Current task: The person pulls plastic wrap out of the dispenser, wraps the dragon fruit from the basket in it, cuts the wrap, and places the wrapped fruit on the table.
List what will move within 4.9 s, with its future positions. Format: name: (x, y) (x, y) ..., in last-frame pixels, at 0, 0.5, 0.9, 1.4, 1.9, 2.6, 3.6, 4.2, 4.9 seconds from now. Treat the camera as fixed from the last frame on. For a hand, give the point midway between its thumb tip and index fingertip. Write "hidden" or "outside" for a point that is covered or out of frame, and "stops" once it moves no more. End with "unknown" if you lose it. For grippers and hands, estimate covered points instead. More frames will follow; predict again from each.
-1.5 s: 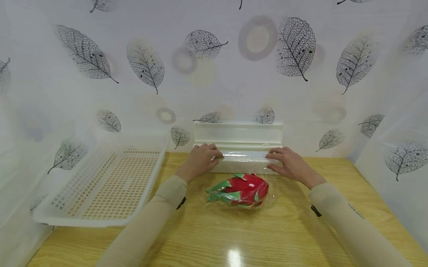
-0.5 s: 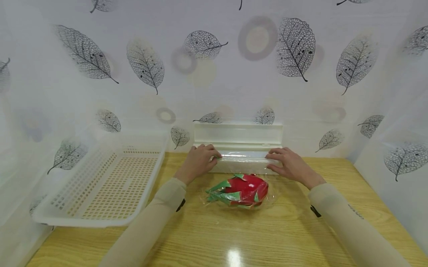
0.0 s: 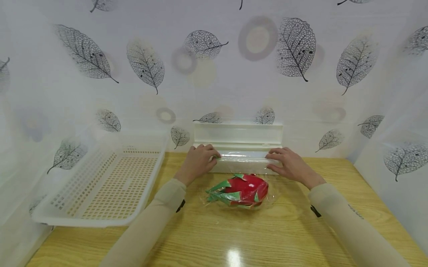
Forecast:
left hand: (218, 159) (218, 159) (218, 159) (218, 159) (217, 159) (213, 159) (211, 158) (208, 159) (207, 158)

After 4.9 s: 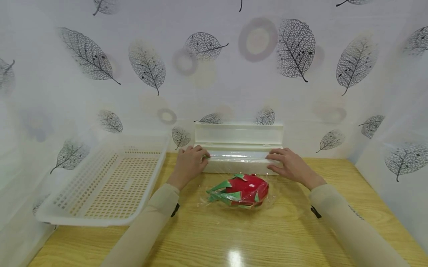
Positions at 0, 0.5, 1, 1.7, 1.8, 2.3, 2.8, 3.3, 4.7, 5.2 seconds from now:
left hand: (207, 159) (206, 159) (204, 158) (204, 158) (203, 158) (203, 158) (201, 159) (198, 158) (218, 196) (219, 189)
right hand: (267, 164) (267, 164) (267, 164) (267, 164) (267, 164) (267, 164) (267, 164) (267, 164) (280, 154) (271, 182)

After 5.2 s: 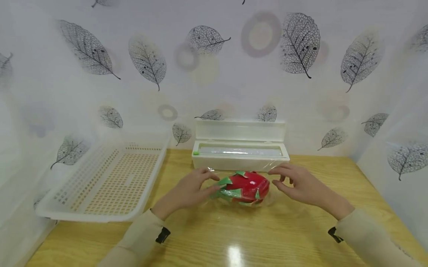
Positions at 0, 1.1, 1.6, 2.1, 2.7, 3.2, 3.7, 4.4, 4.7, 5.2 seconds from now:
red and green dragon fruit: (243, 188) (243, 188) (243, 187) (242, 187) (242, 187) (241, 197) (242, 189) (241, 184) stops
clear plastic wrap sheet: (243, 183) (243, 183) (243, 183) (243, 184) (243, 186) (244, 198) (244, 190) (243, 185) stops
left hand: (220, 186) (225, 179) (223, 180) (221, 190) (225, 188) (225, 186) (226, 176) (225, 175) (222, 174) (220, 180)
right hand: (272, 180) (269, 184) (267, 192) (261, 193) (261, 188) (262, 194) (264, 184) (264, 176) (260, 185) (263, 183)

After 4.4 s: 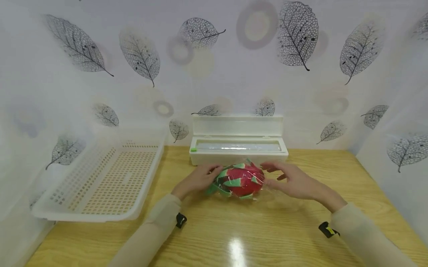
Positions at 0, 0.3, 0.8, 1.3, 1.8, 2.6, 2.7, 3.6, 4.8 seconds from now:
left hand: (223, 172) (220, 171) (218, 177) (212, 182) (204, 176) (206, 171) (207, 172) (216, 169) (216, 183)
right hand: (262, 172) (258, 181) (261, 179) stops

